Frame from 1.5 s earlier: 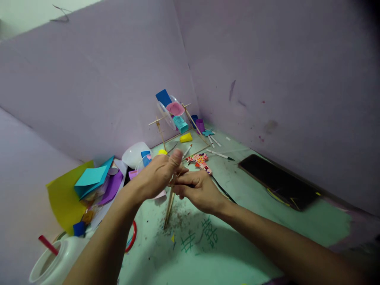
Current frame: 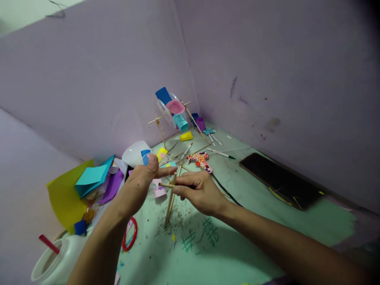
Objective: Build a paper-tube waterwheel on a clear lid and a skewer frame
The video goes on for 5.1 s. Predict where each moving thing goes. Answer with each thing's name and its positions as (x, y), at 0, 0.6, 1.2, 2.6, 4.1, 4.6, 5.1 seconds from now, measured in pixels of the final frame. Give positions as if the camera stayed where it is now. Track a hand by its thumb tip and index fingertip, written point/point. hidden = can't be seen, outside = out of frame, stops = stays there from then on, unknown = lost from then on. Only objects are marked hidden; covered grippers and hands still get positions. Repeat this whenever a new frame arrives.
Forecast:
left hand: (158, 158)/(176, 173) (194, 167)/(192, 176) (163, 187)/(170, 170) (162, 192)/(169, 184) (179, 226)/(188, 217) (187, 184)/(183, 176) (178, 210)/(183, 203)
right hand: (172, 190)/(171, 199) (174, 187)/(178, 198) (171, 190)/(164, 190) (171, 189)/(167, 195) (172, 190)/(166, 194) (175, 188)/(184, 200) (172, 190)/(175, 201)

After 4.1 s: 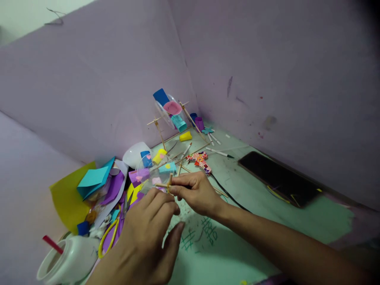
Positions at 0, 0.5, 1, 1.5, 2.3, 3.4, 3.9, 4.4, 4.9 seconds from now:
left hand: (175, 225)/(184, 216) (183, 183)/(179, 176) (175, 209)/(180, 202) (157, 207)/(155, 205) (141, 192)/(164, 176) (163, 220)/(173, 209) (164, 204)/(170, 207) (160, 209)/(168, 196) (178, 182)/(171, 170)
right hand: (169, 189)/(163, 194) (173, 188)/(181, 200) (170, 190)/(172, 201) (169, 191)/(167, 199) (168, 190)/(164, 197) (167, 190)/(166, 198) (170, 193)/(168, 201) (166, 188)/(169, 199) (170, 185)/(168, 194)

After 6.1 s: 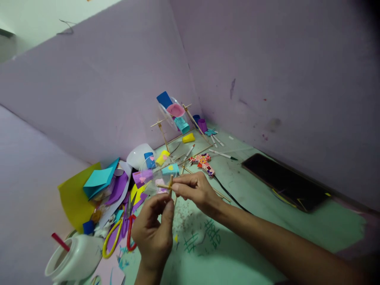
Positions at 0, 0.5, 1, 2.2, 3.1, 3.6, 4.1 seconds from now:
left hand: (169, 202)/(167, 197) (168, 202)/(167, 210) (158, 192)/(154, 201) (170, 201)/(165, 197) (160, 196)/(163, 191) (174, 204)/(176, 198) unknown
right hand: (172, 187)/(172, 198) (167, 184)/(176, 198) (167, 186)/(175, 199) (168, 185)/(176, 199) (167, 179)/(178, 192) (168, 181)/(171, 194) (172, 184)/(176, 199)

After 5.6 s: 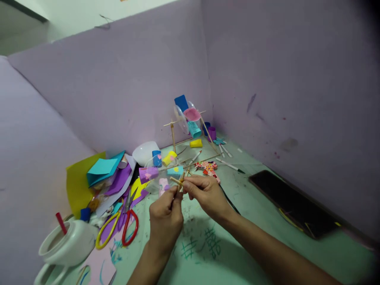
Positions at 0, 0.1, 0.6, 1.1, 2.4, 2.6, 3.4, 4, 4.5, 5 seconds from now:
crossed wooden skewer pair tied with a rubber band: (180, 184) (180, 183) (180, 181) (181, 183) (181, 181) (183, 180) (180, 176) (183, 174) (182, 177) (176, 173)
second crossed wooden skewer pair: (188, 172) (188, 172) hidden hidden hidden (179, 198) (176, 172) (180, 171) (179, 175) (174, 171)
left hand: (180, 194)/(183, 190) (180, 191)/(186, 192) (178, 192)/(185, 194) (179, 193)/(186, 195) (184, 191)/(180, 194) (185, 189)/(182, 191) (170, 200)/(170, 201) (177, 207)/(177, 210) (176, 208)/(176, 214) (171, 206)/(173, 210)
right hand: (183, 183)/(179, 192) (183, 183)/(178, 186) (177, 181)/(174, 184) (180, 185)/(184, 201) (190, 190)/(186, 185) (192, 190)/(188, 186) (185, 185)/(183, 178) (191, 190)/(192, 190) (190, 191)/(190, 193) (187, 193)/(186, 193)

